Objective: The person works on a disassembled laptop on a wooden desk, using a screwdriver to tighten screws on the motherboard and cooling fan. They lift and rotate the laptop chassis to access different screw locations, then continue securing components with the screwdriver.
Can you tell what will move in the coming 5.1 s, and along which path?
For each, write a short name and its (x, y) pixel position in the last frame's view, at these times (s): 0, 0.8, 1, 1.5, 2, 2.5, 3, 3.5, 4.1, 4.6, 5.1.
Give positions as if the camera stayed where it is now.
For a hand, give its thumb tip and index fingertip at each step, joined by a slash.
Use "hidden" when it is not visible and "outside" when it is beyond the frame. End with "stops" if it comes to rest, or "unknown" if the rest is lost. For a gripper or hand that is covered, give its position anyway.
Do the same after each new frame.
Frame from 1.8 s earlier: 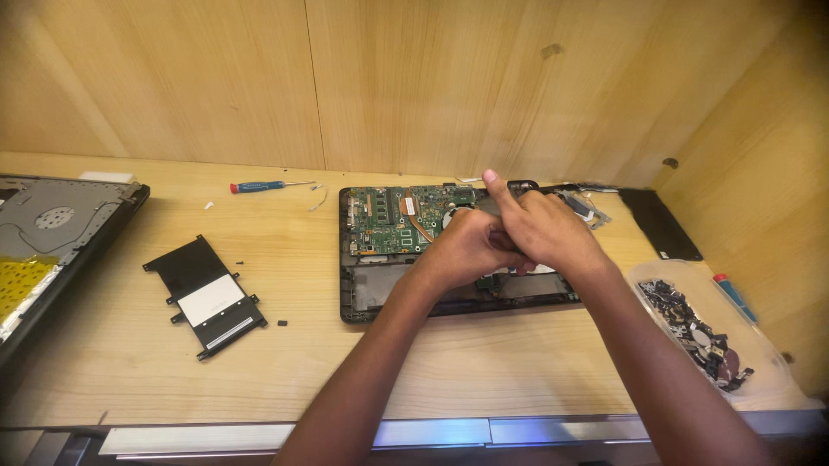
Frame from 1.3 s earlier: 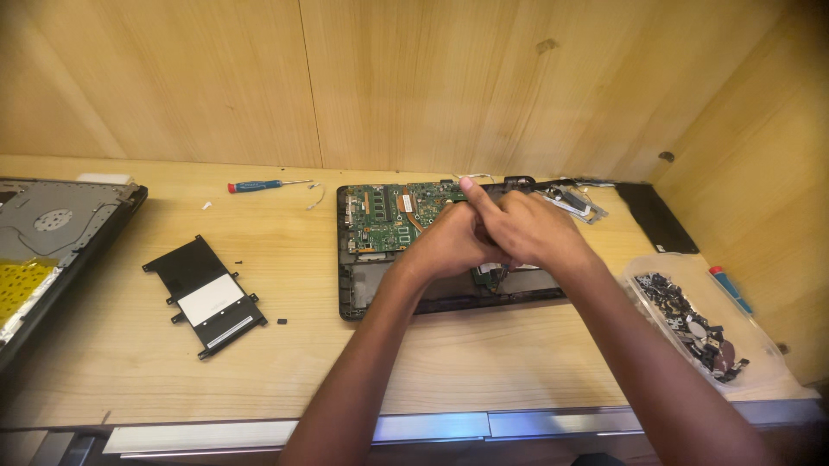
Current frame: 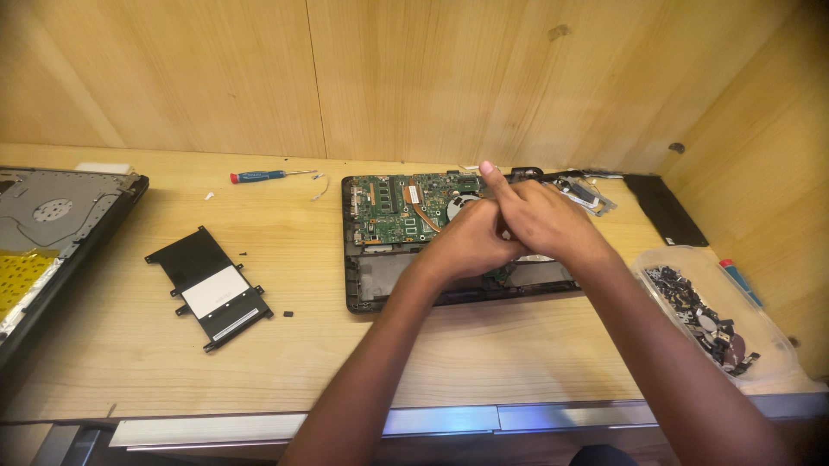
blue screwdriver with red cap: (512, 251) (513, 253) (514, 254) (517, 238) (520, 222) (523, 205) (484, 182) (486, 186) (486, 183) (482, 187) (480, 197)
left hand: (529, 249)/(529, 232) (533, 254)/(540, 236) (535, 248)/(541, 236) (541, 249)/(533, 223) (542, 258)/(542, 226) (530, 214)/(538, 188) (490, 185)/(478, 159) (483, 181)/(499, 161) (494, 185)/(490, 163) (490, 185)/(485, 167) (485, 195)/(484, 176)
right hand: (483, 167)/(493, 234) (499, 169)/(498, 239) (496, 172)/(501, 237) (508, 166)/(515, 240) (501, 171)/(492, 231) (511, 124)/(476, 182) (479, 242)/(486, 222) (478, 240)/(481, 228) (485, 233)/(493, 221) (482, 234)/(490, 227) (483, 244)/(486, 239)

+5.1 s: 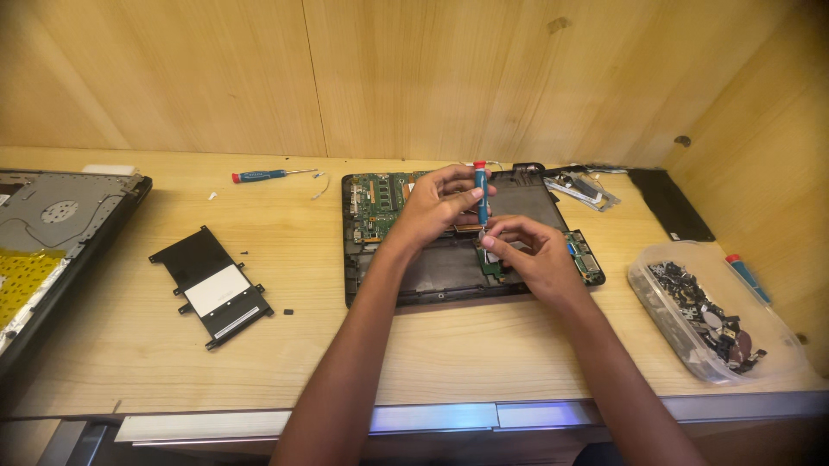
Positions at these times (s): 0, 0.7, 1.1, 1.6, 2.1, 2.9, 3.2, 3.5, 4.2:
blue screwdriver with red cap: (482, 194) (474, 186) (485, 185) (489, 188) (487, 191) (479, 173) (472, 180) (467, 185) (451, 180)
left hand: (487, 192)/(486, 174) (479, 186)/(477, 163) (490, 184)/(483, 162) (496, 188)/(487, 167) (494, 188)/(484, 164) (504, 196)/(499, 169) (513, 220)/(508, 203) (510, 221)/(506, 212) (501, 202)/(492, 192)
right hand: (485, 242)/(489, 236) (499, 225)/(500, 221) (507, 229)/(500, 223) (504, 234)/(500, 230) (515, 227)/(512, 221) (515, 226)/(514, 220) (518, 222)/(516, 217) (516, 223)/(515, 219) (539, 216)/(537, 214)

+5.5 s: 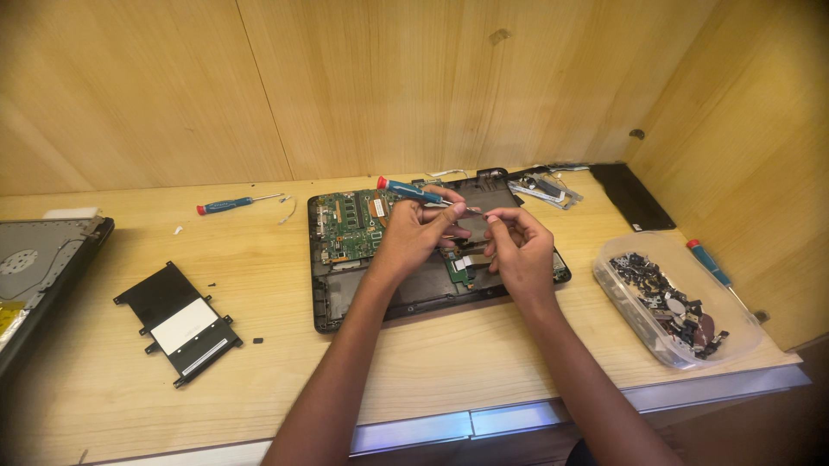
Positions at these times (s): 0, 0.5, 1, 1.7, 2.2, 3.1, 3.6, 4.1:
blue screwdriver with red cap: (421, 195) (427, 189) (416, 180) (411, 191) (420, 186) (434, 194) (410, 181) (430, 190)
left hand: (469, 206)/(464, 202) (468, 205)/(467, 201) (455, 192)/(453, 196) (452, 197)/(451, 199) (463, 195)/(462, 193) (473, 209)/(472, 203) (451, 189)/(450, 190) (470, 203)/(467, 202)

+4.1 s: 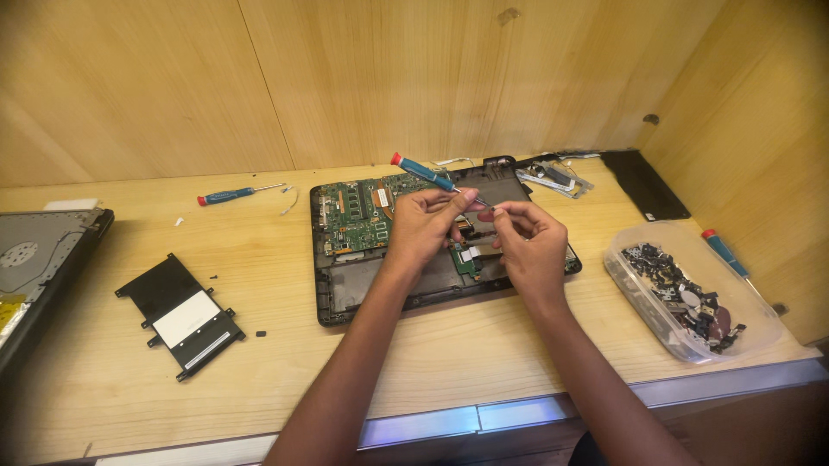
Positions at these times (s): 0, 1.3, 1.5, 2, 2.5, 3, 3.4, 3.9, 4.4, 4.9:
blue screwdriver with red cap: (435, 179) (455, 197) (446, 195) (440, 182) (430, 174) (436, 175) (434, 167) (442, 161) (455, 160) (438, 170)
left hand: (477, 192)/(473, 191) (492, 210)/(492, 196) (490, 206)/(490, 194) (483, 197)/(481, 193) (474, 189)/(469, 186) (481, 194)/(476, 191) (465, 181)/(472, 191) (469, 191)/(467, 196) (477, 196)/(477, 196) (460, 178)/(464, 184)
right hand: (495, 214)/(490, 210) (506, 208)/(499, 210) (508, 210)/(500, 210) (500, 211)/(491, 209) (492, 210)/(489, 205) (495, 211)/(488, 213) (500, 207)/(485, 211) (483, 215)/(477, 214) (474, 223)/(475, 217) (476, 221)/(474, 219)

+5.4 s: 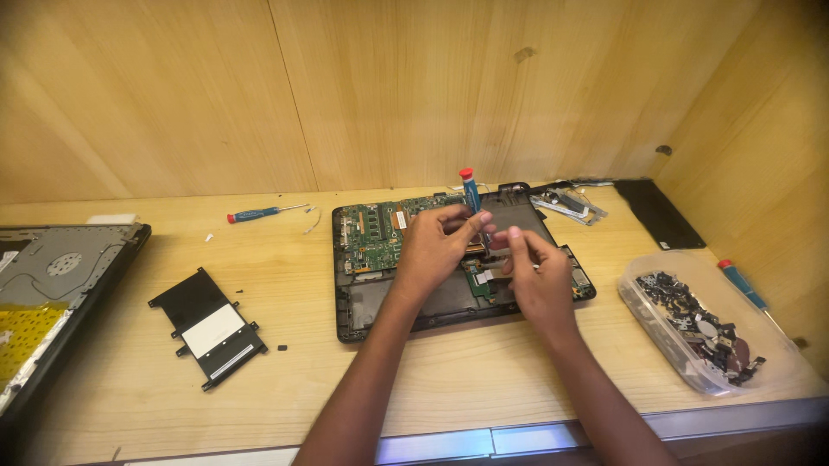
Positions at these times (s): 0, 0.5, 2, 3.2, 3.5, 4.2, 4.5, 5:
blue screwdriver with red cap: (474, 202) (450, 192) (474, 216) (478, 218) (482, 219) (489, 220) stops
left hand: (489, 215)/(488, 217) (469, 199)/(473, 203) (481, 230)/(472, 223) (483, 231)/(477, 226) (488, 232)/(482, 224) (492, 235)/(488, 232) (493, 238)/(489, 238) (489, 237)/(484, 250)
right hand: (511, 231)/(491, 238) (484, 254)/(483, 247) (523, 228)/(495, 242) (526, 227)/(498, 248) (524, 224)/(503, 235) (477, 215)/(478, 206) (482, 213)/(473, 199) (467, 221)/(474, 177)

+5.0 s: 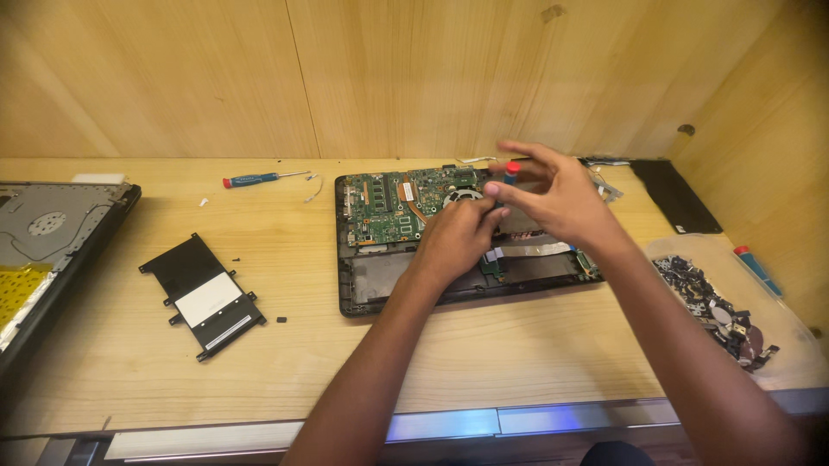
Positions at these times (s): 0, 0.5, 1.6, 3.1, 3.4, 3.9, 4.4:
blue screwdriver with red cap: (505, 190) (508, 196) (477, 197) (506, 193) (506, 186) (588, 315) (585, 310)
left hand: (502, 213)/(496, 226) (512, 219)/(502, 228) (497, 221)/(490, 232) (499, 226)/(506, 220) (496, 225)/(505, 219) (486, 237)/(477, 192) (513, 272)/(520, 235)
right hand: (481, 195)/(490, 147) (485, 186)/(492, 181) (466, 198)/(468, 166) (484, 196)/(485, 184) (487, 181)/(507, 188) (607, 284)/(584, 289) (602, 276)/(576, 284)

